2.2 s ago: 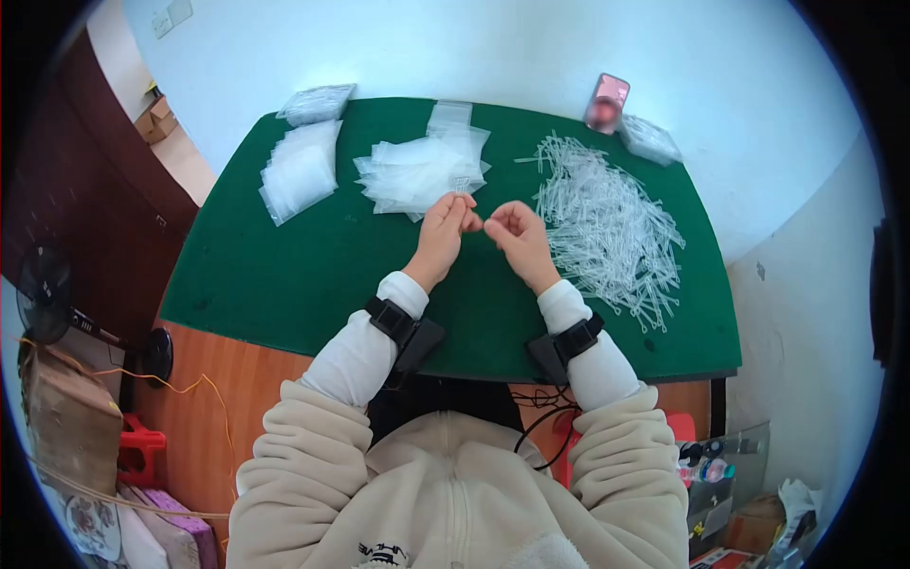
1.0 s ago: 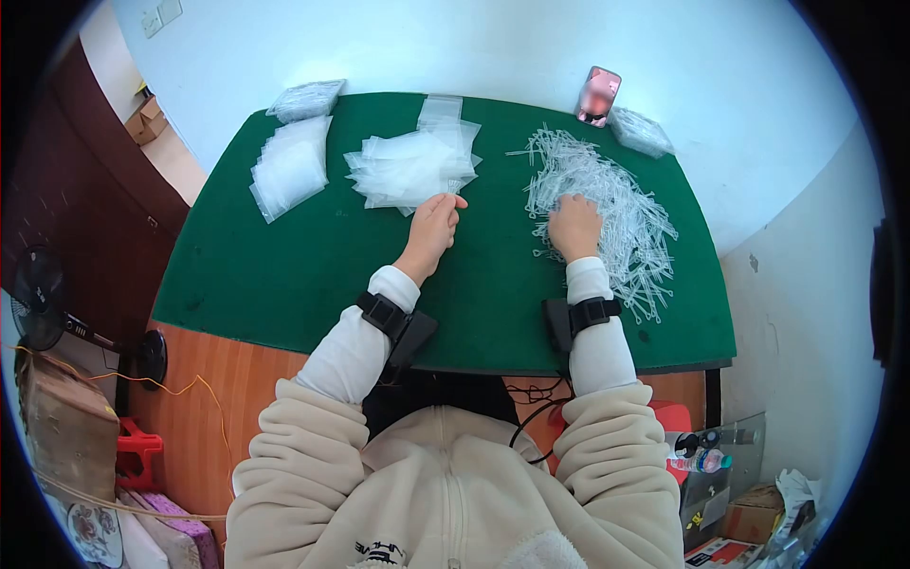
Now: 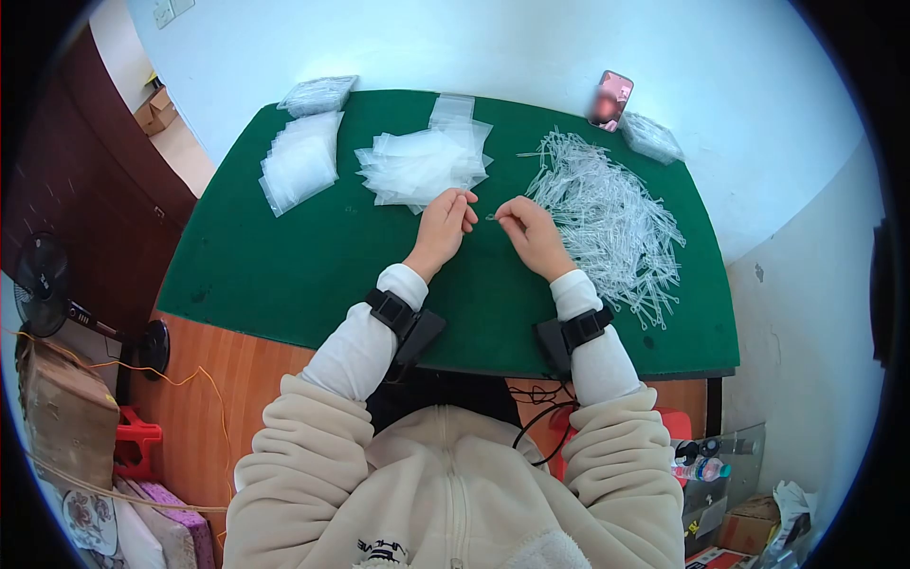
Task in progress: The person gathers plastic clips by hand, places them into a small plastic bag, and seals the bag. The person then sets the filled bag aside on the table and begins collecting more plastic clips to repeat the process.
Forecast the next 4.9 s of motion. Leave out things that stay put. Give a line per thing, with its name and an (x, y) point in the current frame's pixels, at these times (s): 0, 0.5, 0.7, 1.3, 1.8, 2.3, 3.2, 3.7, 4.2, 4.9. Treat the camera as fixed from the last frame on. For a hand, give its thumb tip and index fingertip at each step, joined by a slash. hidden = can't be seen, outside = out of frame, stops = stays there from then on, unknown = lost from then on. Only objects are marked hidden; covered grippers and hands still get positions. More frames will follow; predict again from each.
bundle of clear plastic clips: (464, 201) (476, 210) (484, 215) (491, 227) (493, 220) (465, 205) (469, 204) (475, 206) (490, 223) (494, 219)
left hand: (464, 196)/(475, 200) (475, 202)/(489, 212) (484, 210)/(498, 220) (496, 220)/(508, 233) (495, 221)/(506, 230) (470, 201)/(481, 208) (473, 203)/(485, 210) (476, 205)/(487, 214) (491, 217)/(503, 230) (493, 219)/(505, 232)
right hand: (506, 218)/(503, 215) (497, 221)/(495, 207) (504, 213)/(505, 196) (506, 211)/(508, 200) (506, 211)/(507, 200) (552, 218)/(546, 213) (540, 236)/(540, 233) (518, 221)/(515, 215) (508, 211)/(509, 202) (509, 212)/(508, 204)

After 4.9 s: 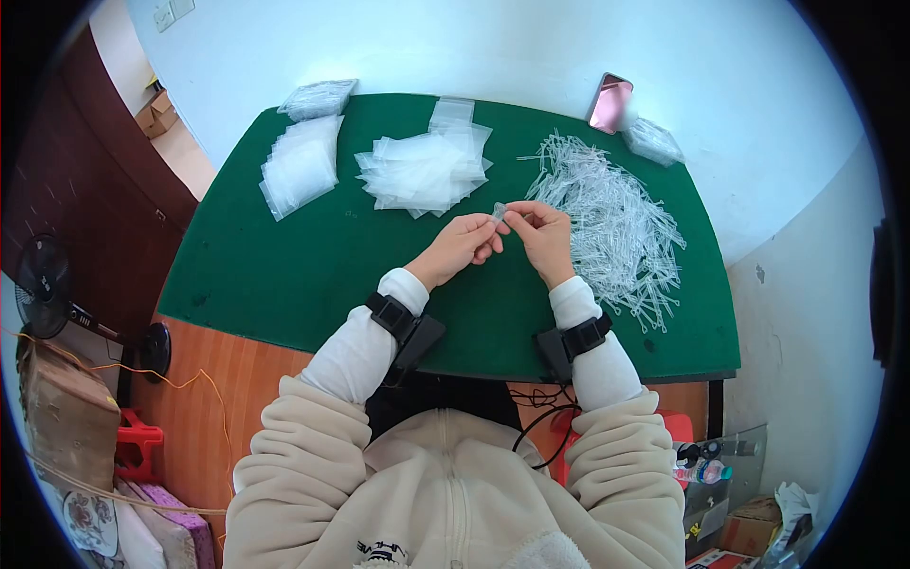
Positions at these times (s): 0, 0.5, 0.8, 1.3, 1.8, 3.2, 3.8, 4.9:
bundle of clear plastic clips: (493, 223) (466, 205) (456, 199) (446, 195) (487, 221) (451, 198) (460, 203) (482, 229)
left hand: (492, 223)/(504, 236) (470, 204)/(483, 211) (457, 198)/(471, 203) (449, 193)/(460, 195) (486, 220)/(497, 230) (454, 195)/(465, 202) (463, 202)/(474, 210) (487, 223)/(496, 234)
right hand: (508, 216)/(508, 208) (554, 204)/(555, 202) (551, 224)/(554, 226) (521, 220)/(523, 223) (508, 219)/(507, 209) (548, 216)/(555, 217) (544, 220)/(548, 223) (510, 217)/(513, 208)

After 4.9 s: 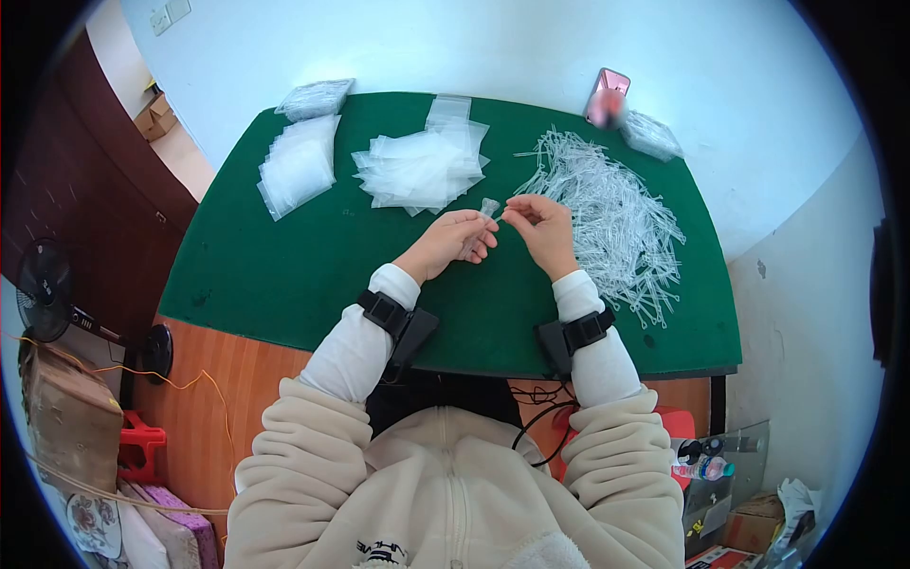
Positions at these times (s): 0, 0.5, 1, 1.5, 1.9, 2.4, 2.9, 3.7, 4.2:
bundle of clear plastic clips: (479, 226) (490, 226) (492, 224) (498, 219) (496, 221) (496, 218) (494, 215) (467, 197) (467, 196)
left hand: (483, 220)/(493, 231) (495, 232)/(501, 234) (494, 239)/(498, 241) (496, 227)/(509, 240) (496, 223)/(511, 235) (494, 223)/(510, 232) (493, 220)/(508, 227) (470, 201)/(484, 203) (469, 201)/(483, 202)

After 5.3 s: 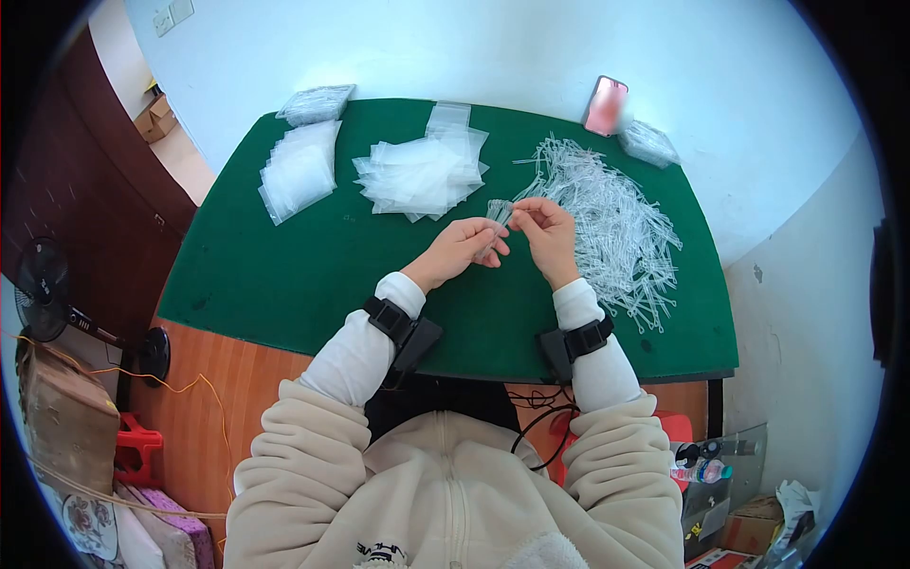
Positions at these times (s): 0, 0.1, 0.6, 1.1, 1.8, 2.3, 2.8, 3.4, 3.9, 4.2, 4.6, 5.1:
bundle of clear plastic clips: (493, 226) (495, 228) (497, 242) (500, 247) (487, 230) hidden hidden (463, 216) (474, 225) (482, 236) (489, 240) (491, 237)
left hand: (493, 232)/(505, 237) (495, 235)/(506, 240) (502, 246)/(513, 255) (500, 258)/(509, 261) (493, 233)/(501, 239) unknown
right hand: (517, 213)/(515, 208) (517, 214)/(515, 209) (514, 222)/(509, 212) (509, 243)/(494, 231) (547, 216)/(556, 194) (553, 231)/(552, 223) (553, 227)/(547, 222) (550, 220)/(548, 222) (501, 241)/(497, 237) (504, 237)/(507, 221) (502, 235)/(503, 207) (501, 237)/(499, 210)

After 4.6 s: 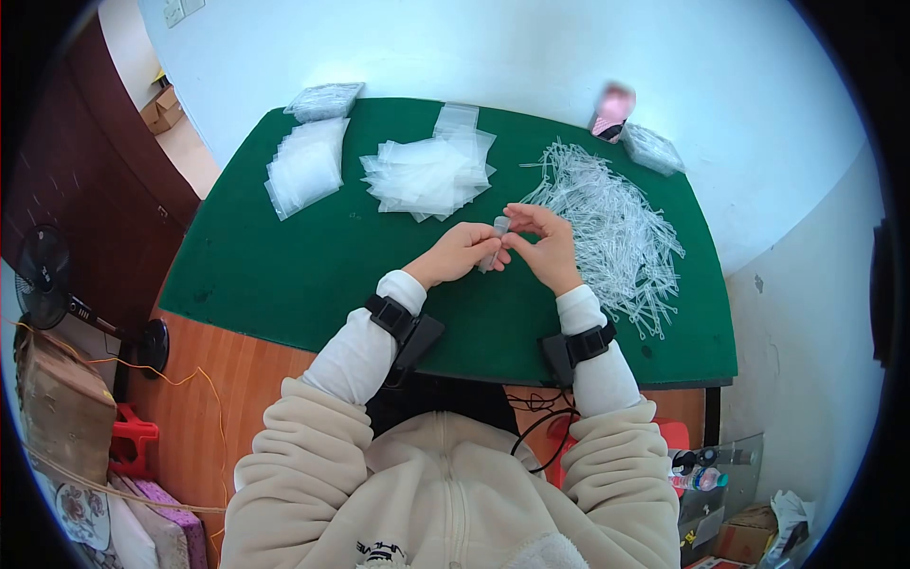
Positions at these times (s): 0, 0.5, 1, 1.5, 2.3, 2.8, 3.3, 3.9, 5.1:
bundle of clear plastic clips: (495, 242) (497, 238) (499, 239) (501, 238) (500, 236) (499, 236) (500, 234) (363, 185) (430, 199)
small clear zip bag: hidden hidden hidden hidden hidden hidden hidden (430, 160) (498, 234)
left hand: (499, 242)/(509, 248) (499, 246)/(509, 249) (500, 251)/(506, 255) (501, 251)/(504, 255) (498, 251)/(505, 252) (498, 252)/(504, 253) (500, 249)/(501, 251) (364, 176)/(373, 170) (432, 189)/(441, 189)
right hand: (508, 237)/(510, 209) (507, 239)/(505, 213) (504, 240)/(502, 219) (502, 241)/(502, 221) (501, 239)/(503, 220) (501, 239)/(504, 221) (499, 238)/(502, 217) (431, 157)/(433, 141) (470, 250)/(479, 199)

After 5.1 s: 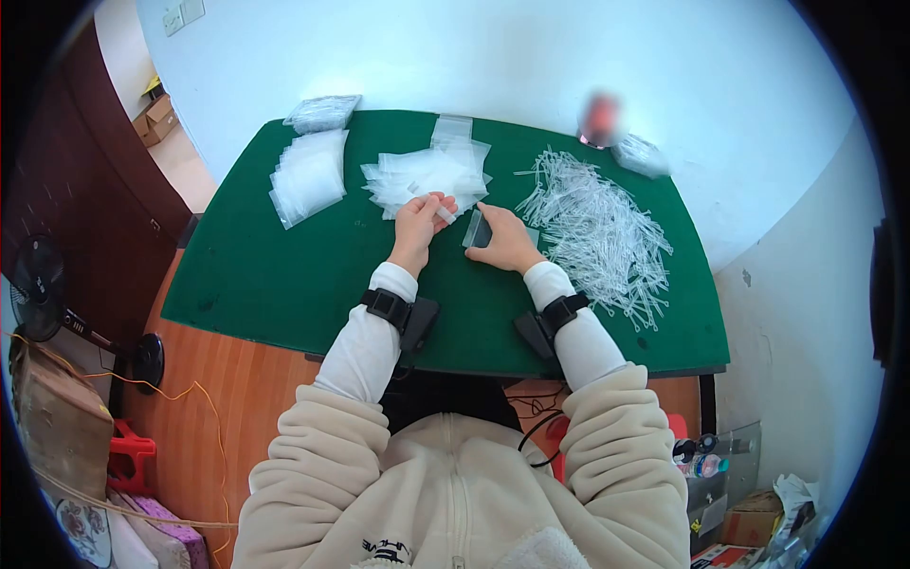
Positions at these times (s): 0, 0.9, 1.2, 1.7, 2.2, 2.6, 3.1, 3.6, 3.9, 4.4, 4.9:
bundle of clear plastic clips: (434, 205) (456, 210) (484, 246) (488, 275) (491, 272) (494, 263) (471, 233) (478, 234) (476, 223) (472, 224) (492, 225)
small clear zip bag: (498, 236) (486, 257) (480, 299) (472, 319) (483, 306) (492, 265) (471, 233) (478, 234) (476, 223) (472, 224) (491, 221)
left hand: (436, 195)/(443, 195) (460, 207)/(469, 209) (485, 237)/(491, 245) (497, 271)/(498, 279) (483, 278)/(479, 265) (489, 248)/(480, 241) (460, 203)/(455, 204) (464, 204)/(463, 220) (446, 188)/(453, 209) (443, 192)/(454, 197) (434, 188)/(444, 182)
right hand: (471, 252)/(479, 204) (472, 240)/(490, 199) (501, 218)/(498, 217) (488, 237)/(493, 246) (491, 240)/(501, 247) (519, 214)/(507, 227) (495, 231)/(498, 237) (506, 221)/(509, 234) (513, 214)/(509, 231) (499, 226)/(500, 224) (492, 240)/(492, 219)

